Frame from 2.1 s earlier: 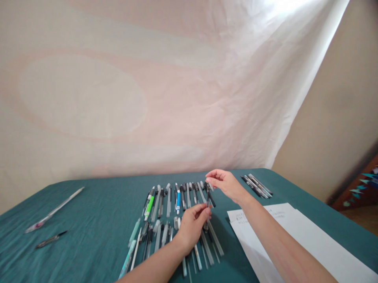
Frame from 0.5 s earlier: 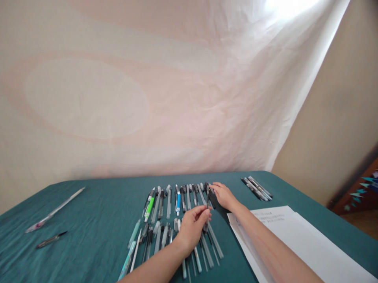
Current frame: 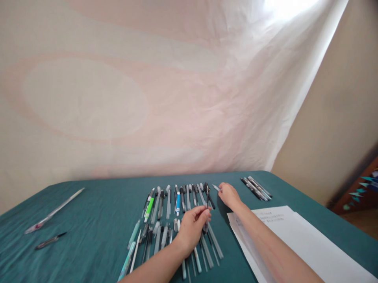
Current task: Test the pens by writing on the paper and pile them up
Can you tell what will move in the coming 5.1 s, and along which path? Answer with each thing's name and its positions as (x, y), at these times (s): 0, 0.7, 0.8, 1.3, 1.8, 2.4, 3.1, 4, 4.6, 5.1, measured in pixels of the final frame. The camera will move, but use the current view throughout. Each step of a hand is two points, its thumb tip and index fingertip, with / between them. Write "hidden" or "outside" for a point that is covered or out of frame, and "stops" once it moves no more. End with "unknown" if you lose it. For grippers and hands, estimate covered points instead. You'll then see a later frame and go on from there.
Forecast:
translucent pen grip section: (217, 189) (209, 176) (209, 176) (209, 179) (208, 191) (208, 191) (209, 196) (209, 196) (208, 193) (206, 195)
right hand: (220, 190)/(218, 189) (209, 182)/(206, 180) (210, 182)/(207, 180) (209, 187)/(208, 186) (208, 199)/(206, 198) (209, 196)/(205, 193) (211, 187)/(207, 188) (211, 185)/(207, 190) (212, 182)/(205, 188) (207, 186)/(201, 189)

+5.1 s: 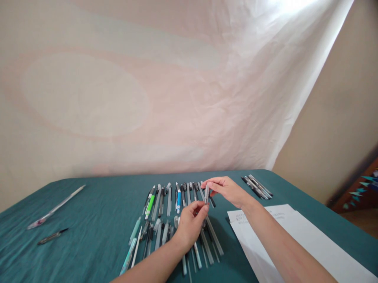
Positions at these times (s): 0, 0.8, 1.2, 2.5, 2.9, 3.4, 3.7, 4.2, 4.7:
clear retractable pen: (206, 207) (208, 206) (206, 201) (211, 210) (211, 209) (229, 226) (264, 193) (312, 210) (312, 212)
translucent pen grip section: (207, 193) (206, 193) (202, 187) (195, 203) (195, 202) (212, 215) (247, 193) (293, 209) (295, 214)
left hand: (209, 206)/(210, 208) (210, 205)/(209, 209) (209, 201)/(212, 203) (215, 212)/(218, 210) (215, 211)/(218, 208) (231, 224)/(239, 227) outside/(260, 257) outside/(261, 263) outside/(261, 264)
right hand: (209, 184)/(202, 187) (207, 182)/(200, 184) (207, 183)/(200, 177) (233, 223)/(225, 212) (233, 222)/(225, 210) (230, 225)/(215, 210) (253, 190)/(251, 192) (292, 206)/(289, 207) (293, 211)/(295, 217)

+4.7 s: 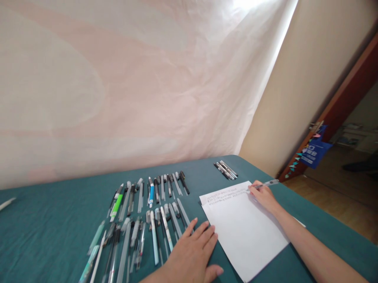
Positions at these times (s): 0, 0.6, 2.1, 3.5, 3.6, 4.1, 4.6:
clear retractable pen: (263, 186) (262, 186) (261, 186) (262, 185) (262, 185) (241, 196) (188, 220)
translucent pen grip section: (252, 189) (251, 189) (251, 190) (251, 189) (251, 190) (234, 191) (191, 198)
right hand: (250, 187)/(252, 192) (250, 188)/(252, 192) (250, 187)/(251, 191) (250, 187)/(252, 192) (251, 187)/(252, 192) (233, 191)/(230, 190) (187, 205)/(190, 205)

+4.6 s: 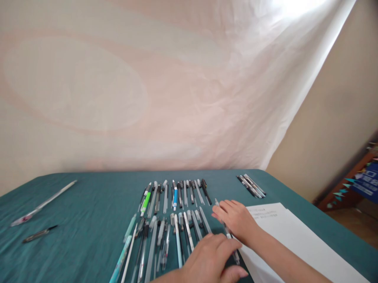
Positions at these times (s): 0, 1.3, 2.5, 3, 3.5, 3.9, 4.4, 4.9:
clear retractable pen: (227, 230) (246, 184) (248, 186) stops
black pen barrel: (207, 196) (207, 196) (208, 195) (207, 198) (199, 199) (196, 201) stops
thin black ink refill: hidden hidden hidden hidden (192, 185) (167, 175) (171, 177) (171, 175)
left hand: (245, 274)/(241, 252) (211, 232)/(212, 224) (211, 229)/(211, 230) (200, 209)/(199, 198) (189, 187)/(189, 191) (166, 172)/(169, 174) (169, 173)/(172, 175) (171, 173)/(173, 175)
right hand: (215, 214)/(217, 215) (243, 184)/(242, 186) (207, 196)/(207, 190) (205, 198)/(203, 191) (202, 208)/(201, 205) (203, 212)/(201, 212) stops

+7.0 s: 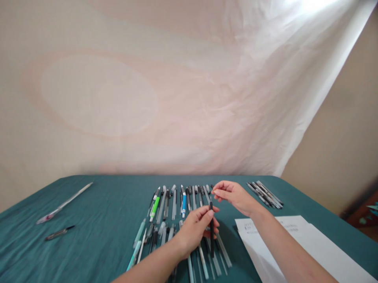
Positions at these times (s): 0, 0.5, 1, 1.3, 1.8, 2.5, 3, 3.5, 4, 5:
black pen barrel: (211, 230) (214, 231) (210, 228) (208, 224) (207, 223) (207, 226) (207, 225) (210, 220) (221, 210) (330, 232)
metallic pen tip cone: (211, 194) (213, 199) (214, 201) (211, 197) (209, 196) (209, 199) (209, 196) (205, 192) (207, 197) (278, 205)
white paper with handwriting: (295, 252) (295, 252) (295, 252) (295, 252) (295, 252) (295, 252) (295, 252) (295, 252) (295, 252) (287, 268)
left hand: (213, 212)/(220, 211) (215, 213)/(222, 214) (215, 211)/(220, 218) (212, 207)/(218, 213) (210, 206)/(216, 210) (212, 206)/(218, 211) (211, 206)/(217, 211) (209, 202)/(213, 203) (205, 200)/(211, 199) outside/(259, 267)
right hand: (216, 193)/(214, 192) (215, 200)/(212, 198) (215, 205)/(214, 204) (215, 198)/(206, 197) (213, 192)/(205, 194) (211, 196)/(207, 200) (211, 196)/(205, 199) (211, 194)/(207, 194) (216, 211)/(205, 204) (317, 231)/(316, 228)

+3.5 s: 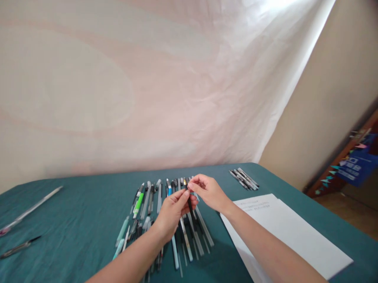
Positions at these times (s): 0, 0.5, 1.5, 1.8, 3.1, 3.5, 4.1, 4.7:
black pen barrel: (191, 209) (201, 198) (292, 205) (282, 193) (284, 197) (285, 198) (283, 197) (271, 196)
metallic pen tip cone: (185, 183) (186, 188) (252, 188) (262, 188) (266, 203) (266, 204) (266, 204) (252, 190)
white paper with handwriting: (270, 235) (270, 235) (259, 239) stops
left hand: (190, 192)/(194, 193) (187, 191)/(193, 189) (232, 266)/(235, 243) (234, 269)/(234, 244) (236, 269)/(236, 248) (236, 269)/(236, 249) (235, 268)/(237, 248) (225, 255)/(226, 237)
right hand: (192, 184)/(188, 185) (196, 200)/(186, 195) (283, 205)/(282, 203) (280, 192)/(273, 185) (267, 200)/(269, 205) (268, 200)/(269, 205) (268, 200)/(270, 205) (258, 192)/(252, 192)

